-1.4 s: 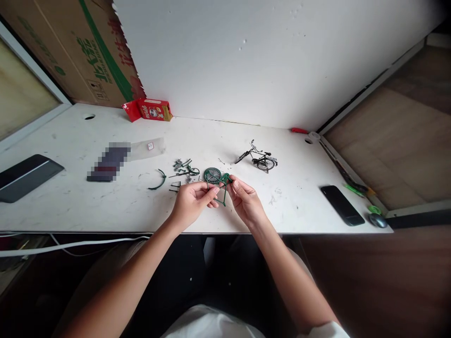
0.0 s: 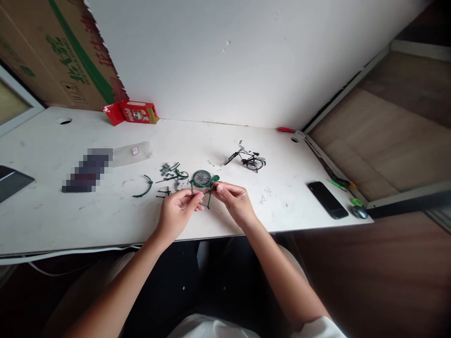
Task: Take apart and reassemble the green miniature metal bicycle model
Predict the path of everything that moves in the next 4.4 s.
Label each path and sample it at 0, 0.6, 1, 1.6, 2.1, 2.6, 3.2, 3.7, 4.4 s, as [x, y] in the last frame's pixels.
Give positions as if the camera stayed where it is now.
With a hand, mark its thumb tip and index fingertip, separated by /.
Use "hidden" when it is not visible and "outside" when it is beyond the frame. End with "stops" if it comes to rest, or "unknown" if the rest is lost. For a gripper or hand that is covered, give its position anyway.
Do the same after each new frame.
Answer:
green miniature bicycle frame: [204, 196] [213, 194] [211, 197] [206, 201] [204, 202] [205, 209] [208, 208] [201, 206] [203, 208]
left hand: [205, 195]/[202, 196] [218, 193]/[217, 193] [215, 197]/[216, 197] [213, 198]/[213, 204] [211, 201]/[212, 205] [214, 209]/[215, 215] [208, 202]/[211, 204] [195, 191]/[195, 195] [198, 193]/[198, 197]
right hand: [218, 188]/[215, 184] [225, 186]/[221, 184] [223, 191]/[221, 187] [215, 193]/[214, 195] [213, 196]/[212, 194] [216, 207]/[217, 206] [215, 201]/[215, 201] [217, 186]/[215, 184] [236, 156]/[234, 155]

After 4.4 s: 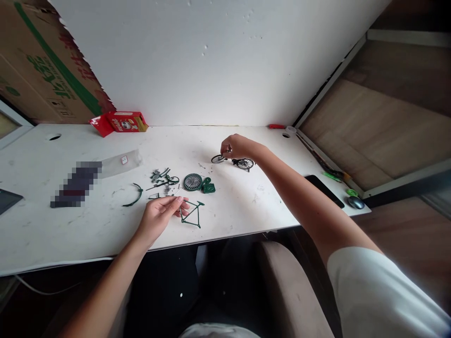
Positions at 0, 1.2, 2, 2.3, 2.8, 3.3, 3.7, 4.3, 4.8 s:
green miniature bicycle frame: [192, 212] [191, 214] [191, 209] [190, 211] [185, 220] [183, 220] stops
miniature spoked wheel: [192, 181] [192, 181] [192, 181] [192, 181] [192, 181] [192, 181] [192, 180] [194, 172] [194, 172]
left hand: [184, 197]/[187, 201] [185, 198]/[189, 203] [182, 196]/[187, 202] [181, 199]/[187, 205] [176, 209]/[183, 215] stops
right hand: [225, 157]/[222, 156] [220, 127]/[222, 145] [220, 136]/[221, 148] [220, 138]/[223, 146] [181, 152]/[177, 153] [173, 170]/[170, 172] [186, 188]/[181, 173] [188, 177]/[183, 167] [166, 186]/[162, 190]

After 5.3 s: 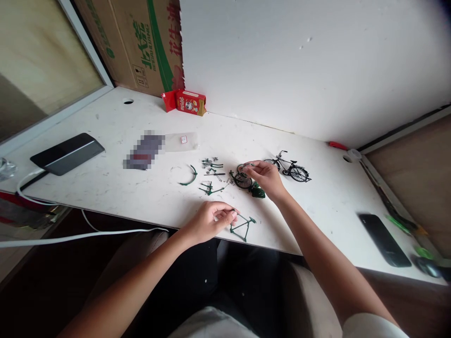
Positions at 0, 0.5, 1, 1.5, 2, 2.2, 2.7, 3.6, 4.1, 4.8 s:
green miniature bicycle frame: [242, 227] [238, 218] [244, 222] [245, 226] [246, 227] [246, 227] [246, 225] [246, 225] [242, 218] [241, 217]
silver miniature handlebar: hidden hidden [215, 165] [215, 165] [215, 165] [215, 165] [215, 165] [215, 165] [217, 165] [227, 164]
left hand: [239, 213]/[239, 219] [230, 208]/[233, 200] [235, 214]/[236, 211] [235, 217]/[236, 217] [237, 217]/[237, 217] [236, 217]/[237, 217] [237, 216]/[238, 217] [235, 216]/[240, 216] [232, 211]/[236, 211] [232, 209]/[233, 208]
right hand: [243, 169]/[244, 168] [248, 171]/[248, 166] [261, 175]/[258, 178] [254, 175]/[252, 186] [244, 185]/[245, 187] [248, 184]/[248, 186] [264, 180]/[266, 183] [223, 178]/[223, 177] [221, 169]/[219, 163] [226, 162]/[224, 166]

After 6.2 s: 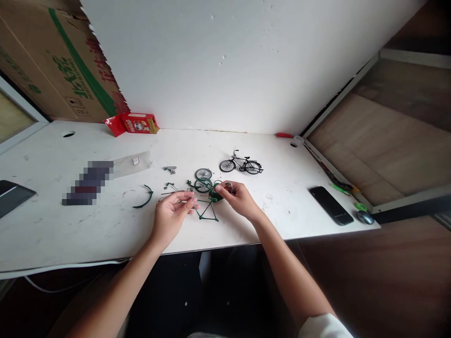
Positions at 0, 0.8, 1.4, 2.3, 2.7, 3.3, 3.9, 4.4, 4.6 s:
silver miniature handlebar: [227, 187] [236, 187] [234, 188] [236, 187] [234, 190] [232, 179] [231, 181] [227, 187] [225, 188]
right hand: [216, 186]/[222, 197] [225, 185]/[226, 194] [223, 187]/[224, 195] [227, 186]/[227, 194] [225, 191]/[225, 198] [234, 179]/[223, 181] [231, 182]/[225, 178] [227, 191]/[225, 186] [223, 195]/[224, 189]

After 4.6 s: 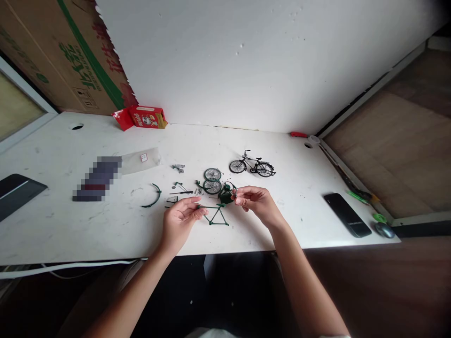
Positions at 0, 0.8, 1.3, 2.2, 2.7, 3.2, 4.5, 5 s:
green miniature bicycle frame: [216, 214] [221, 233] [215, 229] stops
silver miniature handlebar: [236, 193] [231, 192] [234, 187] hidden hidden [222, 192] [232, 187] [239, 186]
left hand: [207, 209]/[200, 199] [215, 223]/[216, 216] [204, 220]/[203, 219] [190, 211]/[189, 207] [166, 203]/[166, 206] [152, 200]/[153, 200] [175, 207]/[176, 211] [174, 206]/[173, 210]
right hand: [235, 201]/[235, 194] [228, 196]/[228, 196] [229, 188]/[229, 189] [216, 197]/[216, 201] [215, 196]/[217, 201] [217, 193]/[224, 202] [227, 190]/[227, 177] [230, 190]/[235, 193]

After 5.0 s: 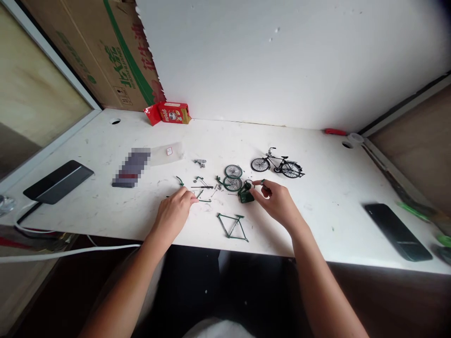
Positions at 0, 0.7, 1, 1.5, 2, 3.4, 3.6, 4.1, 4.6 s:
silver miniature handlebar: [262, 186] [264, 188] [265, 188] [266, 187] [273, 189] hidden hidden [263, 194] [263, 194]
curved green mudguard: [180, 182] [180, 182] [180, 182] [175, 184] [181, 180] [238, 190] [240, 192] [227, 213] [226, 223]
small green U-shaped kickstand: hidden [193, 196] [180, 198] stops
left hand: [195, 200]/[193, 203] [194, 198]/[195, 201] [177, 197]/[171, 192] [173, 193]/[173, 197] [175, 181]/[176, 187] [224, 225]/[222, 213] [225, 224]/[223, 215] [229, 218]/[230, 206] [232, 225]/[234, 218]
right hand: [252, 189]/[256, 193] [253, 189]/[254, 194] [253, 188]/[255, 193] [252, 188]/[254, 191] [267, 187]/[262, 185] [241, 190]/[238, 188] [244, 193]/[241, 191] [236, 211]/[234, 215] [234, 217]/[235, 222]

